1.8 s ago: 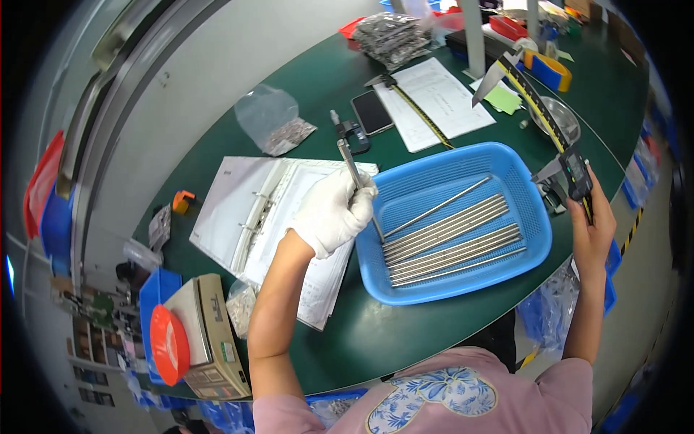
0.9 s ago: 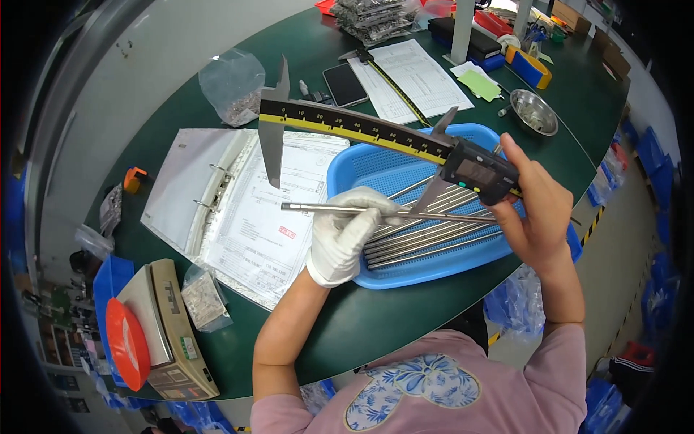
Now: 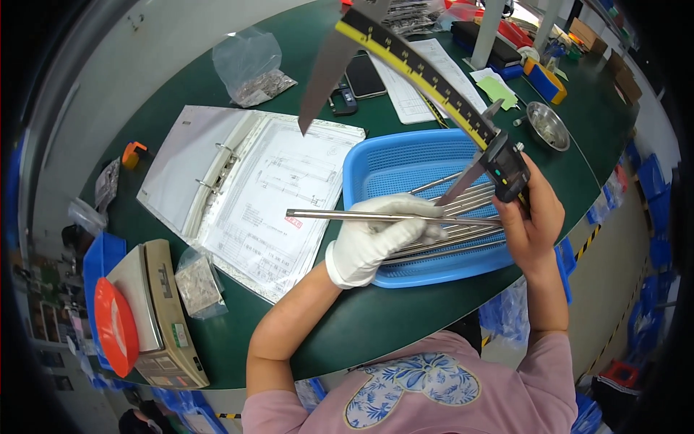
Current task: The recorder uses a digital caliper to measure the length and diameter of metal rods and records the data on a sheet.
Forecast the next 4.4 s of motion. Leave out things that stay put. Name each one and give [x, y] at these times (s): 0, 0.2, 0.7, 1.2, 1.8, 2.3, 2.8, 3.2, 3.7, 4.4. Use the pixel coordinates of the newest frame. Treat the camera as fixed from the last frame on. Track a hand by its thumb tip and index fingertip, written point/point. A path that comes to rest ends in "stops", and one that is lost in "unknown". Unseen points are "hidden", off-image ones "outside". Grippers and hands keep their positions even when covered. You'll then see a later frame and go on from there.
digital caliper with black and yellow scale: [472, 125] [461, 135] [418, 166] [413, 169] [416, 163] [413, 167] [409, 171] [419, 166] [593, 201] [592, 227]
left hand: [419, 221]/[433, 208] [429, 223]/[439, 211] [430, 231]/[441, 216] [429, 231]/[441, 216] [434, 231]/[448, 219] [430, 232]/[441, 223] [422, 231]/[433, 225] [408, 222]/[420, 213] [419, 147]/[400, 137] [433, 210]/[431, 196]
right hand: [498, 195]/[517, 147] [502, 194]/[522, 144] [479, 205]/[496, 146] [477, 203]/[492, 146] [482, 200]/[496, 146] [474, 205]/[491, 171] [470, 209]/[488, 174] [470, 203]/[486, 153] [575, 244]/[594, 230] [575, 265]/[589, 255]

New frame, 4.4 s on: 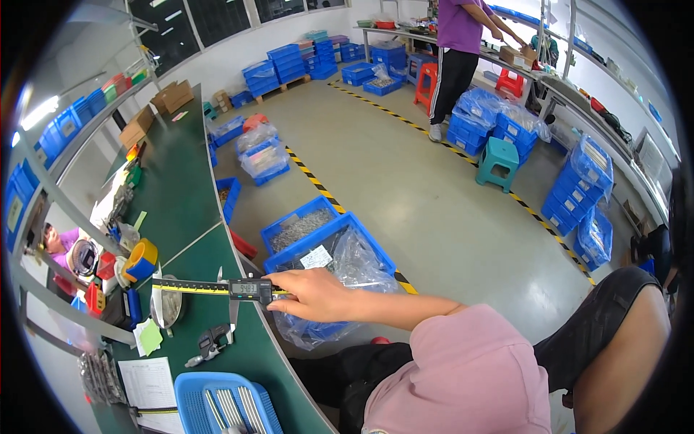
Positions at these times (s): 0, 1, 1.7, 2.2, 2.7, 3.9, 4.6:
digital caliper with black and yellow scale: [233, 290] [247, 265] [180, 360] [189, 391] [222, 405] [219, 420] [219, 423]
left hand: outside/[243, 433] outside outside stops
right hand: [275, 308]/[265, 283] [286, 287]/[276, 267] [237, 369]/[211, 352] [232, 381]/[193, 372] [252, 385]/[210, 380] [251, 394]/[205, 391] [252, 404]/[227, 388]

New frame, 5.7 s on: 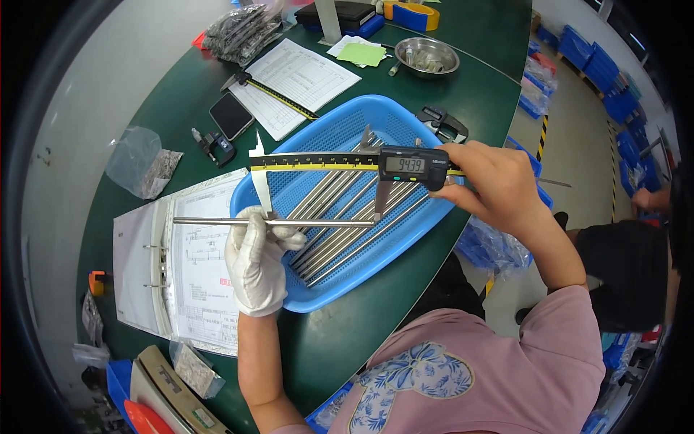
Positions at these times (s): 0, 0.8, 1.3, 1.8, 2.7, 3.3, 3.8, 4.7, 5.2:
digital caliper with black and yellow scale: [374, 163] [382, 162] [379, 158] [382, 160] [374, 164] [372, 157] [457, 95] [463, 109] [462, 109]
steel rod: [273, 222] [274, 223] [272, 221] [272, 222] [270, 223] [266, 221] [322, 201] hidden hidden
left hand: [250, 216]/[268, 211] [254, 217]/[270, 213] [253, 217]/[270, 210] [254, 218]/[269, 213] [245, 219]/[264, 212] [242, 217]/[260, 212] [327, 193]/[328, 193] [357, 211]/[349, 211] [345, 203]/[335, 201]
right hand: [440, 193]/[449, 154] [455, 189]/[441, 128] [454, 186]/[443, 126] [458, 185]/[447, 128] [441, 195]/[451, 162] [442, 184]/[444, 144] [495, 151]/[504, 117] [496, 160]/[503, 130] [498, 164]/[506, 133]

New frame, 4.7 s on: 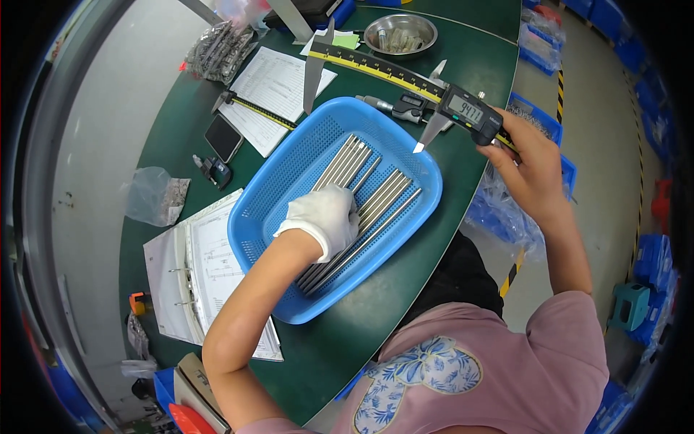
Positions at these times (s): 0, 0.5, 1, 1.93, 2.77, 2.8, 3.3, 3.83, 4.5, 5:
digital caliper with black and yellow scale: [436, 93] [434, 94] [443, 82] [376, 148] [373, 174] [373, 174] [372, 177] [361, 185] [358, 187] [356, 189]
steel rod: hidden [323, 209] [237, 243] [263, 256] [264, 256] [264, 256] [263, 256] [265, 261] [269, 256] [270, 254]
left hand: [348, 216]/[343, 215] [336, 210]/[327, 208] [237, 248]/[238, 247] [233, 269]/[249, 264] [229, 270]/[245, 265] [228, 271]/[245, 265] [227, 272]/[245, 267] [225, 272]/[238, 267] [225, 267]/[238, 251] [228, 264]/[239, 247]
right hand: [485, 148]/[488, 110] [487, 153]/[492, 114] [491, 141]/[492, 109] [455, 183]/[442, 134] [443, 195]/[427, 149] [442, 195]/[427, 149] [440, 198]/[425, 149] [443, 203]/[419, 155] [428, 215]/[435, 177] [427, 215]/[434, 177]

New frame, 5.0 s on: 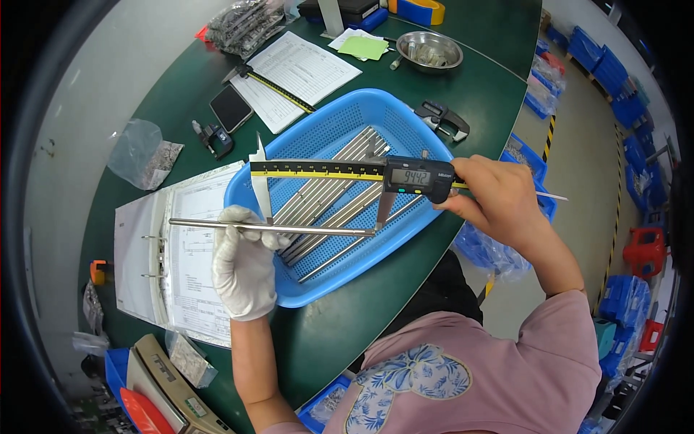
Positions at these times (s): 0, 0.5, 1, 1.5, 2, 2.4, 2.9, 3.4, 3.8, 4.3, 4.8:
digital caliper with black and yellow scale: [380, 173] [393, 130] [443, 99] [452, 108] [455, 102] [386, 108] [287, 172] stops
steel rod: [271, 228] [265, 217] [298, 167] [315, 168] stops
steel rod: hidden hidden hidden [347, 206] [253, 212] [251, 232] [295, 232] [293, 233] [295, 233] [301, 231] [301, 234]
left hand: [226, 228]/[242, 212] [227, 217]/[245, 210] [272, 168]/[297, 166] [356, 204]/[349, 205] [264, 219]/[262, 215] [276, 231]/[272, 223] [319, 232]/[316, 219] [320, 233]/[316, 216] [321, 232]/[319, 216] [325, 230]/[326, 219] [315, 233]/[320, 216]
right hand: [442, 208]/[456, 172] [452, 183]/[459, 146] [483, 158]/[492, 127] [487, 161]/[496, 135] [490, 159]/[497, 130] [442, 169]/[440, 129] [372, 194]/[358, 148] [366, 191]/[351, 148] [365, 190]/[350, 147] [361, 191]/[356, 155] [361, 197]/[367, 160]

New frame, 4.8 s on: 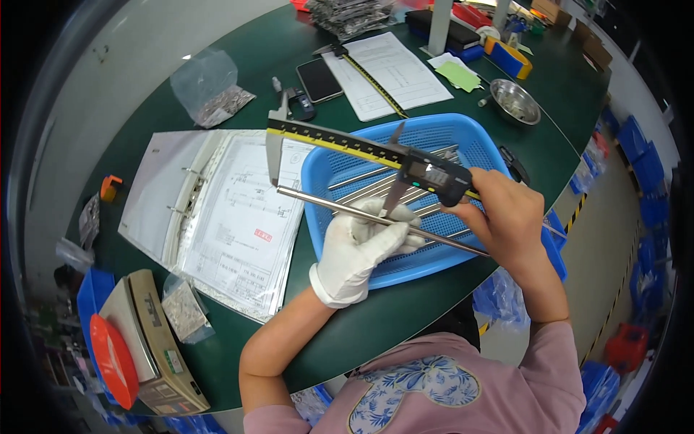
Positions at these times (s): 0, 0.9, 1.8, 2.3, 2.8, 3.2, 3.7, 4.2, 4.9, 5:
digital caliper with black and yellow scale: [396, 158] [386, 137] [501, 42] [529, 73] [516, 63] [517, 65] [517, 178] [460, 213] [412, 190] [423, 156]
steel rod: [384, 221] [372, 194] [345, 125] [403, 177] [393, 173] hidden hidden hidden hidden hidden
steel rod: hidden hidden hidden hidden [414, 216] [410, 192] [327, 177] [337, 189] [308, 195] [317, 194]
left hand: [402, 225]/[407, 211] [394, 197]/[395, 187] [358, 132]/[365, 136] [399, 180]/[395, 180] [438, 233]/[439, 223] [408, 209]/[398, 203] [334, 171]/[356, 178] [341, 176]/[363, 183] [317, 178]/[333, 186] [313, 179]/[339, 188]
right hand: [450, 207]/[469, 178] [433, 176]/[439, 146] [502, 96]/[508, 83] [513, 102]/[526, 101] [512, 107]/[514, 98] [515, 107]/[516, 97] [557, 194]/[572, 160] [486, 226]/[487, 181] [421, 208]/[434, 179] [427, 178]/[440, 150]

